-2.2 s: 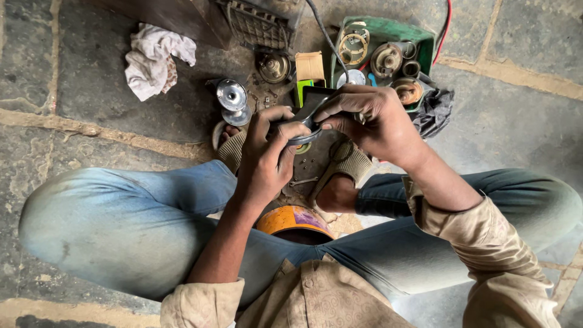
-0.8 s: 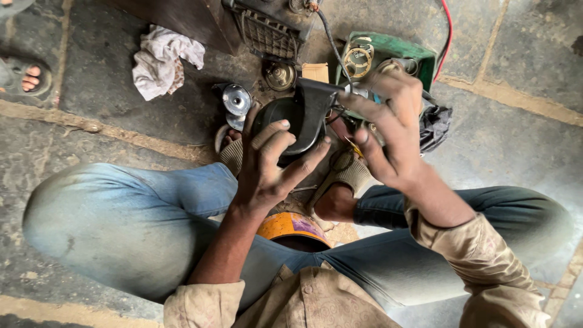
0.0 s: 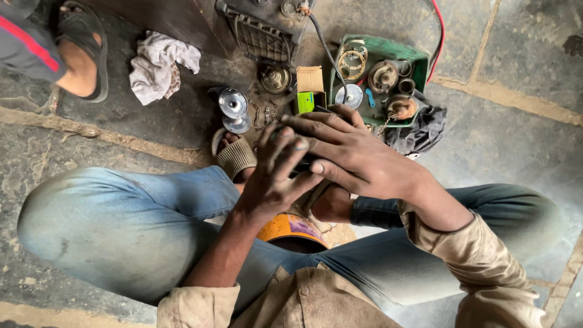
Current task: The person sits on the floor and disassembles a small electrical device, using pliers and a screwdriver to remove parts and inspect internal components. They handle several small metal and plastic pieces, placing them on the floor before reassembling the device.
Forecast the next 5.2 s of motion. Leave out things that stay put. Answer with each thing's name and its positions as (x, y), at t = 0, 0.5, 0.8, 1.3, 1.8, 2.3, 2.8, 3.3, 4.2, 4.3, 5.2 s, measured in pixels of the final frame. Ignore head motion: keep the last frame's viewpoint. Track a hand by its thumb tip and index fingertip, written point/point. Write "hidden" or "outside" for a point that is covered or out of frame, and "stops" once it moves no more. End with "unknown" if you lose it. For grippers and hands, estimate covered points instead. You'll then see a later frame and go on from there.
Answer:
black plastic horn housing: (301, 150) (325, 163) (328, 164) (300, 146) (279, 139) (272, 123) (267, 113) (263, 110) (272, 113) (272, 113) (270, 118)
left hand: (320, 173)/(323, 167) (330, 189)/(349, 183) (334, 191)/(347, 186) (298, 147)/(296, 134) (266, 137)/(253, 128) (265, 124)/(244, 113) (258, 117)/(241, 105) (253, 112)/(232, 96) (262, 118)/(238, 99) (262, 122)/(242, 104) (262, 120)/(248, 102)
right hand: (317, 171)/(294, 142) (312, 138)/(308, 127) (311, 138)/(309, 132) (355, 50)/(347, 44) (352, 50)/(350, 43) (366, 48)/(368, 49) (299, 122)/(295, 119) (302, 130)/(289, 124) (319, 123)/(307, 123) (312, 129)/(298, 126) (298, 134)/(297, 138)

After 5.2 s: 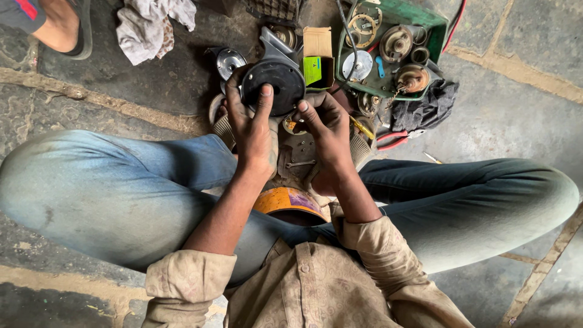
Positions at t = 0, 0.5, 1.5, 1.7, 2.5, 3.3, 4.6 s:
black plastic horn housing: (273, 85) (280, 86) (303, 91) (314, 100) (312, 104) (308, 104) (294, 98)
dark gasket ring: hidden hidden (339, 113) (315, 105) (313, 107) (308, 106) (294, 100)
left hand: (265, 86)/(249, 66) (272, 90)/(252, 69) (271, 90)/(270, 74) (278, 97)/(277, 86) (279, 100)/(274, 89) (285, 100)/(286, 84) (273, 97)/(270, 80)
right hand: (303, 104)/(301, 108) (337, 129)/(342, 125) (369, 98)/(369, 94) (344, 99)/(348, 95) (341, 111)/(348, 107) (327, 116)/(334, 107) (320, 121)/(319, 115)

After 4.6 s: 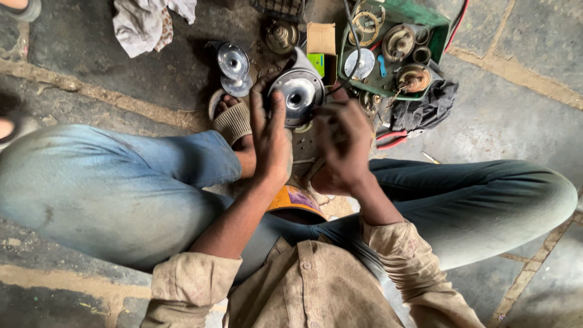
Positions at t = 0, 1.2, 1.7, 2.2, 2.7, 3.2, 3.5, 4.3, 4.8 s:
black plastic horn housing: (296, 96) (286, 86) (264, 79) (236, 80) (192, 74) (240, 81) (243, 82) (193, 76) (230, 85)
dark gasket ring: (296, 97) (286, 88) (264, 81) (236, 82) (193, 76) (240, 83) (244, 85) (194, 79) (230, 87)
silver diaphragm disc: (359, 64) (359, 64) (359, 64) (359, 64) (360, 63) (404, 12) (386, 70) (397, 90) (373, 96)
round metal horn body with coil: (302, 125) (302, 124) (300, 133) (323, 137) stops
left hand: (275, 94)/(272, 77) (265, 84)/(253, 67) (242, 76)/(231, 57) (214, 78)/(204, 63) (168, 76)/(159, 62) (216, 77)/(210, 62) (220, 76)/(217, 62) (164, 74)/(166, 60) (207, 79)/(205, 63)
right hand: (322, 119)/(321, 113) (297, 114)/(298, 119) (294, 127)/(302, 99) (321, 124)/(339, 123) (358, 65)/(363, 45) (390, 52)/(396, 64) (385, 98)/(416, 94) (413, 109)/(394, 89) (383, 118)/(371, 98)

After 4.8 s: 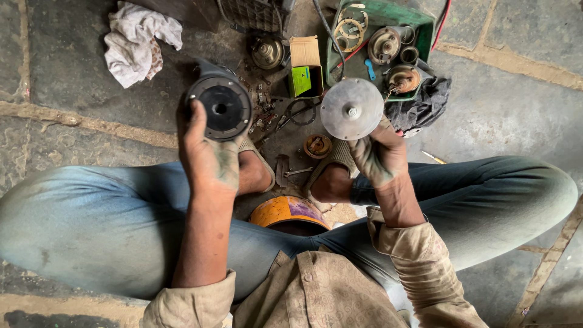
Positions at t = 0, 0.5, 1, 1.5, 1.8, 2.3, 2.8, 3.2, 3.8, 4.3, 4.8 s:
black plastic horn housing: (220, 106) (268, 115) (259, 113) (282, 110) (283, 108) (282, 111) (305, 120) (308, 124) (303, 122) (290, 114) (270, 105)
dark gasket ring: (220, 108) (268, 117) (259, 115) (282, 112) (283, 111) (282, 114) hidden hidden hidden hidden hidden
silver diaphragm disc: (352, 109) (352, 116) (284, 179) (266, 195) (268, 195) (266, 196) (313, 131) (312, 131) (303, 128) (290, 119) (269, 110)
left hand: (195, 104)/(194, 87) (246, 112)/(239, 97) (234, 109)/(235, 92) (258, 110)/(262, 88) (258, 107)/(264, 82) (255, 110)/(272, 95) (281, 123)/(281, 102) (279, 123)/(292, 109) (290, 122)/(291, 106) (281, 117)/(271, 98) (261, 112)/(243, 93)
right hand: (376, 122)/(361, 103) (361, 127)/(358, 104) (288, 191)/(285, 181) (272, 207)/(277, 187) (270, 205)/(282, 188) (270, 210)/(277, 190) (315, 139)/(319, 126) (313, 141)/(313, 128) (315, 140)/(322, 122) (339, 113)/(336, 108) (317, 120)/(323, 114)

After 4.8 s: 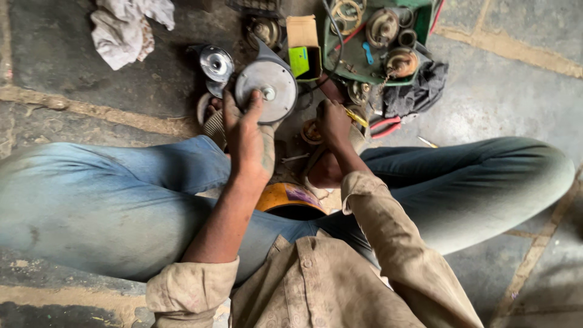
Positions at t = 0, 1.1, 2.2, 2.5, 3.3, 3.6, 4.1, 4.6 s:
black plastic horn housing: (266, 88) (298, 100) stops
silver diaphragm disc: (266, 92) (299, 104) stops
dark gasket ring: hidden (321, 98) (296, 105) stops
left hand: (257, 94)/(238, 75) (264, 100)/(271, 89) (264, 98)/(273, 85) (263, 97)/(272, 83) (273, 99)/(277, 82) (274, 100)/(276, 84) (269, 99)/(268, 84) (278, 102)/(280, 86)
right hand: (313, 106)/(320, 101) (350, 109)/(348, 110) (320, 122)/(320, 122) (322, 123)/(320, 124) (318, 122)/(318, 126) (316, 123)/(317, 126) (311, 131)/(318, 123) (309, 131)/(317, 119)

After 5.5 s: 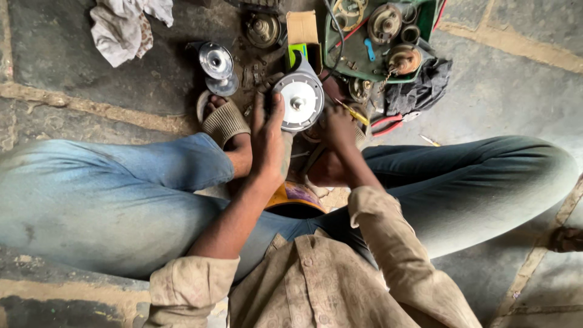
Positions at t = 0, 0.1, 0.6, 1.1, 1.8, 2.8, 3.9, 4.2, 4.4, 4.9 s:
black plastic horn housing: (297, 99) (300, 98) (284, 91) (301, 107) (306, 115) (309, 118) (307, 116) (285, 97) (275, 95) (281, 92)
silver diaphragm disc: (297, 103) (300, 101) (284, 95) (301, 111) (306, 119) hidden hidden hidden hidden hidden
dark gasket ring: (297, 102) (300, 100) (284, 94) (301, 110) (306, 118) hidden hidden hidden hidden hidden
round metal horn body with coil: (315, 131) (315, 131) (350, 61) (368, 64) (355, 90) (305, 123) (303, 120) (278, 95) (270, 96) (262, 99)
left hand: (276, 97)/(279, 80) (276, 96)/(279, 79) (261, 91)/(258, 73) (285, 100)/(288, 86) (281, 97)/(294, 90) (291, 98)/(305, 94) (293, 98)/(304, 94) (291, 94)/(279, 78) (272, 92)/(253, 78) (278, 88)/(259, 73)
right hand: (312, 125)/(324, 107) (308, 127)/(320, 111) (355, 76)/(357, 48) (410, 79)/(383, 43) (407, 77)/(353, 71) (318, 161)/(323, 108) (311, 148)/(321, 93) (354, 89)/(355, 78) (313, 119)/(316, 114) (306, 133)/(298, 118)

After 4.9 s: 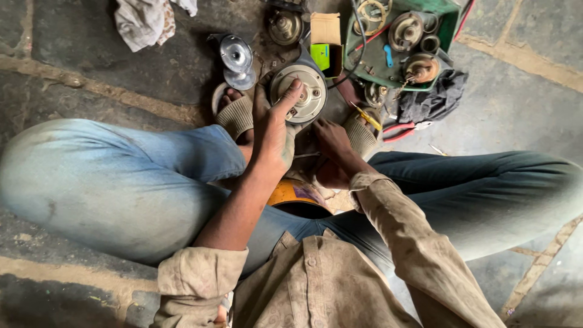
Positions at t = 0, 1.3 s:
right hand: (315, 134)/(309, 118) (314, 120)/(317, 107)

